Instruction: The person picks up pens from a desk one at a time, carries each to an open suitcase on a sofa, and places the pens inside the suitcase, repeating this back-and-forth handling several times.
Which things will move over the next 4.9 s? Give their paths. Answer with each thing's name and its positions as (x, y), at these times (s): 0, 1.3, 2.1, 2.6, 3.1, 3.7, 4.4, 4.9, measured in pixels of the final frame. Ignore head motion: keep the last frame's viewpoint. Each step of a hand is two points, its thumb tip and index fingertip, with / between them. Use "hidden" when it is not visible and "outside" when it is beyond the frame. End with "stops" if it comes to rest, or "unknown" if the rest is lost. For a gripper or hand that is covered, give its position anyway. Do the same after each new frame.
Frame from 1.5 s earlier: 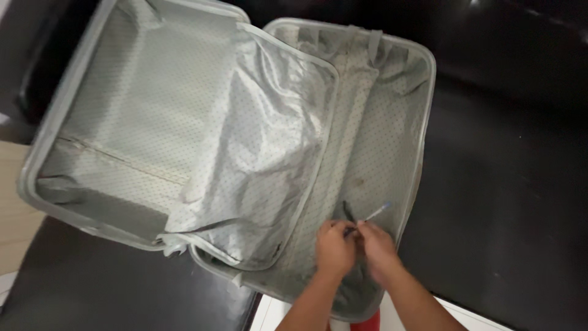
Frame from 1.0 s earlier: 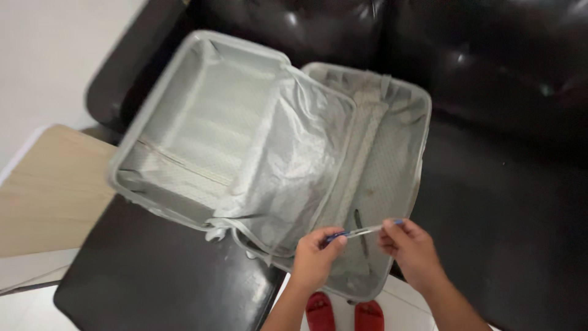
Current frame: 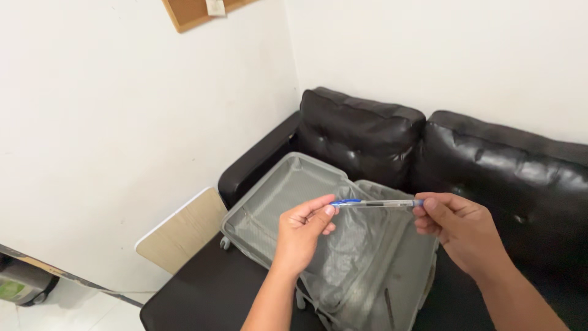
clear pen with blue cap: (377, 203) (286, 251) outside hidden hidden hidden hidden hidden
left hand: (329, 209)/(333, 198) (295, 314)/(283, 306) outside unknown
right hand: (432, 203)/(419, 198) (293, 203)/(277, 192) outside unknown

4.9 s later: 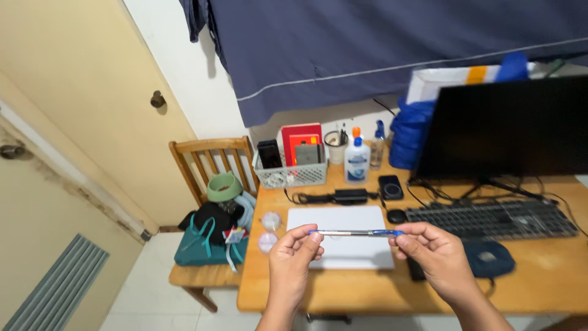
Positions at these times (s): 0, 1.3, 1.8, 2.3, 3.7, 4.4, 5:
clear pen with blue cap: (356, 233) (349, 169) (346, 142) (346, 118) (353, 125) (353, 124) (344, 123)
left hand: (316, 237)/(316, 229) (336, 159)/(338, 156) (336, 135)/(326, 125) (323, 141)/(314, 134) (308, 142)/(301, 138) (306, 145)/(297, 139) (299, 142)/(296, 140)
right hand: (403, 238)/(396, 233) (351, 139)/(348, 130) (345, 110)/(343, 107) (344, 95)/(347, 91) (347, 109)/(349, 107) (348, 105)/(350, 102) (374, 124)/(373, 122)

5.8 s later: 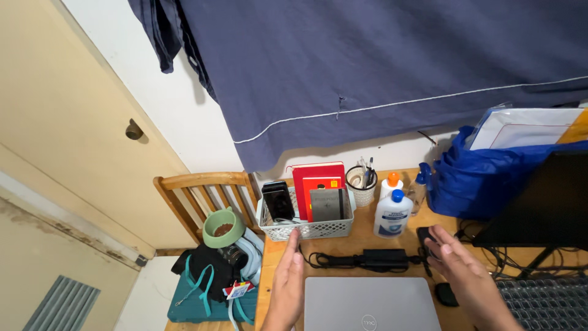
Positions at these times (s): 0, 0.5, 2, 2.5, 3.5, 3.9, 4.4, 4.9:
left hand: (297, 254)/(295, 232) (298, 264)/(295, 239) outside outside unknown
right hand: (447, 244)/(436, 230) (435, 241)/(428, 230) outside outside unknown

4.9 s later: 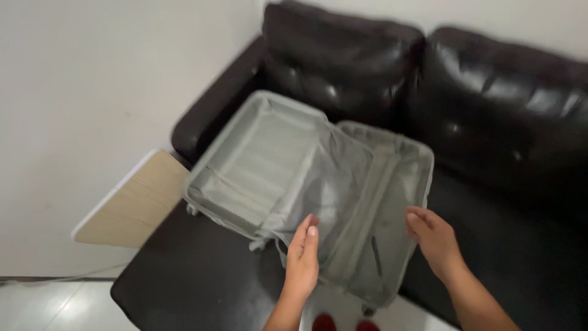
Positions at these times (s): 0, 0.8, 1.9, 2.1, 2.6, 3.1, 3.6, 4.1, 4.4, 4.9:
black pen: (377, 256) (367, 240) (364, 232) (367, 233) (394, 222) (346, 240) (293, 282) outside outside hidden
left hand: (311, 230)/(312, 217) (329, 241)/(328, 240) (336, 232)/(334, 219) (339, 234)/(340, 225) (345, 233)/(348, 219) (317, 250)/(317, 234) (285, 303)/(286, 283) outside outside unknown
right hand: (412, 214)/(406, 210) (370, 252)/(372, 252) (388, 239)/(382, 232) (396, 241)/(388, 231) (449, 232)/(441, 215) (391, 256)/(382, 256) (334, 295)/(331, 316) outside outside unknown

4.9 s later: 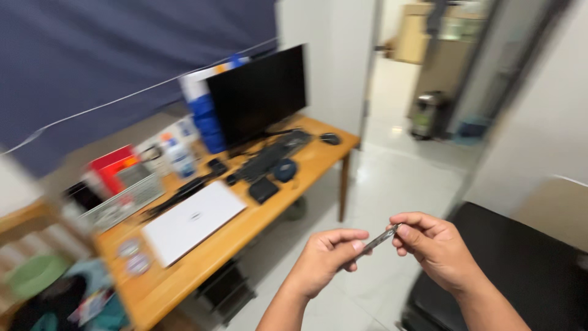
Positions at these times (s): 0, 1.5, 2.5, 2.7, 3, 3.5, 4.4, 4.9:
black pen: (372, 245) (189, 204) (136, 126) (122, 99) (120, 92) (136, 93) (138, 94) (131, 103)
left hand: (360, 244)/(368, 237) (154, 230)/(158, 227) (145, 157)/(145, 158) (133, 148)/(135, 149) (125, 153)/(130, 154) (123, 159)/(126, 161) (120, 161)/(122, 162) (108, 161)/(113, 162)
right hand: (403, 229)/(392, 222) (214, 185)/(209, 181) (137, 107)/(133, 106) (122, 87)/(119, 85) (118, 82)/(117, 80) (135, 83)/(136, 81) (138, 93)/(139, 93) (130, 82)/(127, 77)

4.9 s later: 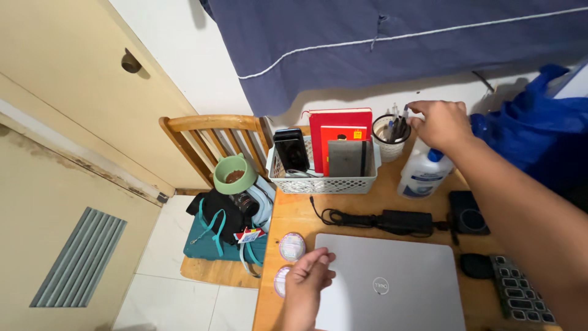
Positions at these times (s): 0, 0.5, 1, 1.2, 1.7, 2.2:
left hand: (324, 258)/(328, 252) (297, 279)/(303, 265) outside/(271, 324) outside outside unknown
right hand: (409, 122)/(409, 108) (429, 202)/(434, 182) outside/(426, 320) outside outside unknown

